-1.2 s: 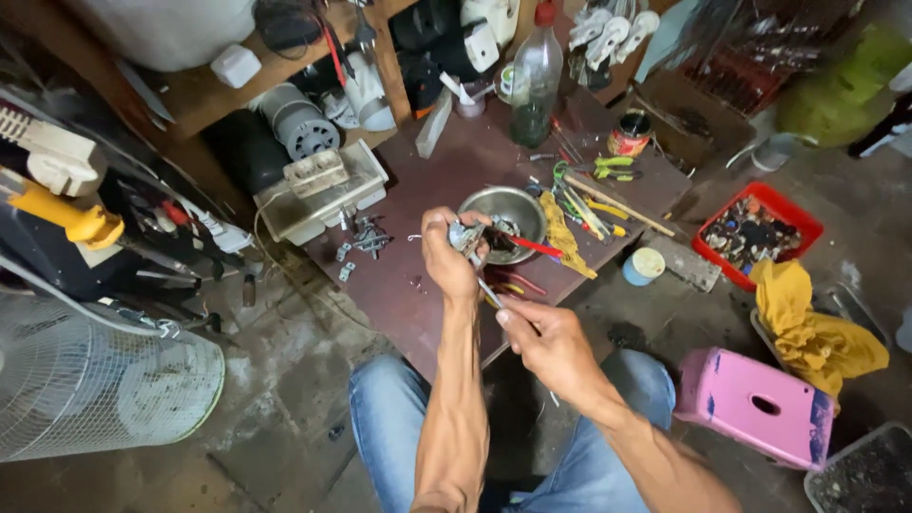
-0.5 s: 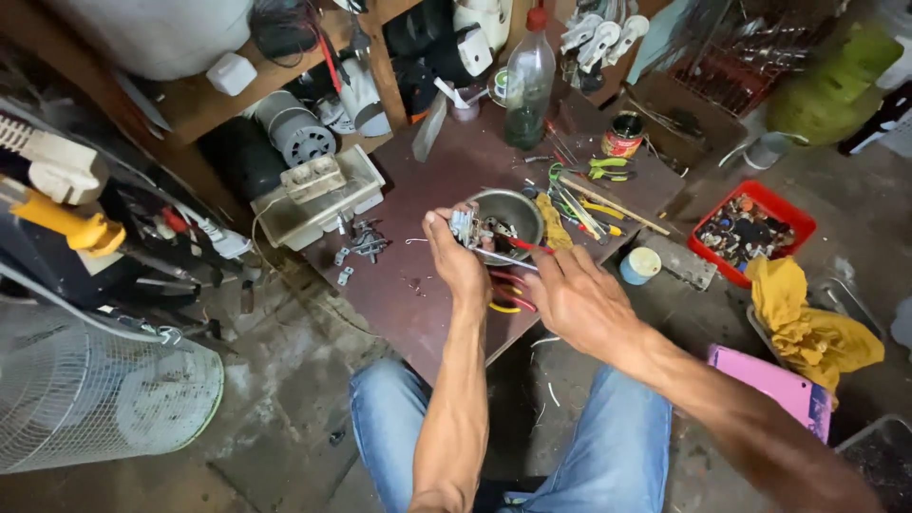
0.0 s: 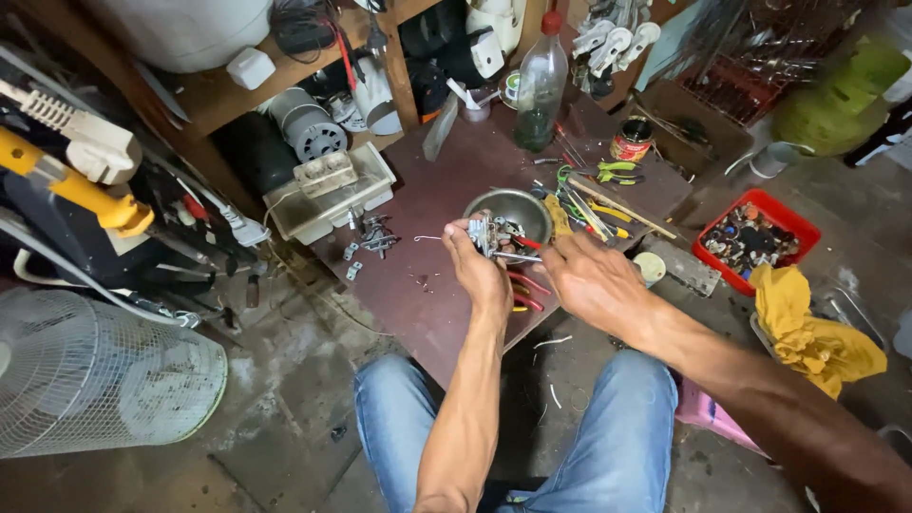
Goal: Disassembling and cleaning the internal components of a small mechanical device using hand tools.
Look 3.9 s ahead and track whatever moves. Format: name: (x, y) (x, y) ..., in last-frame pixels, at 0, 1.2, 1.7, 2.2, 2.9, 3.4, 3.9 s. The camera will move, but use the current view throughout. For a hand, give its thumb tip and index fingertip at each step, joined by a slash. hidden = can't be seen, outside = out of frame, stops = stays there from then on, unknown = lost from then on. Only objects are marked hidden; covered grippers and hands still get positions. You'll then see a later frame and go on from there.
red-handled screwdriver: (559, 264) (587, 247) (583, 239) (582, 230) (589, 215) (590, 211) (560, 240)
right hand: (548, 266)/(555, 263) (539, 255)/(544, 256) (530, 251)/(540, 250) (532, 244)/(535, 246) (525, 231)/(531, 234) (533, 235)/(539, 233) (530, 239)/(538, 234)

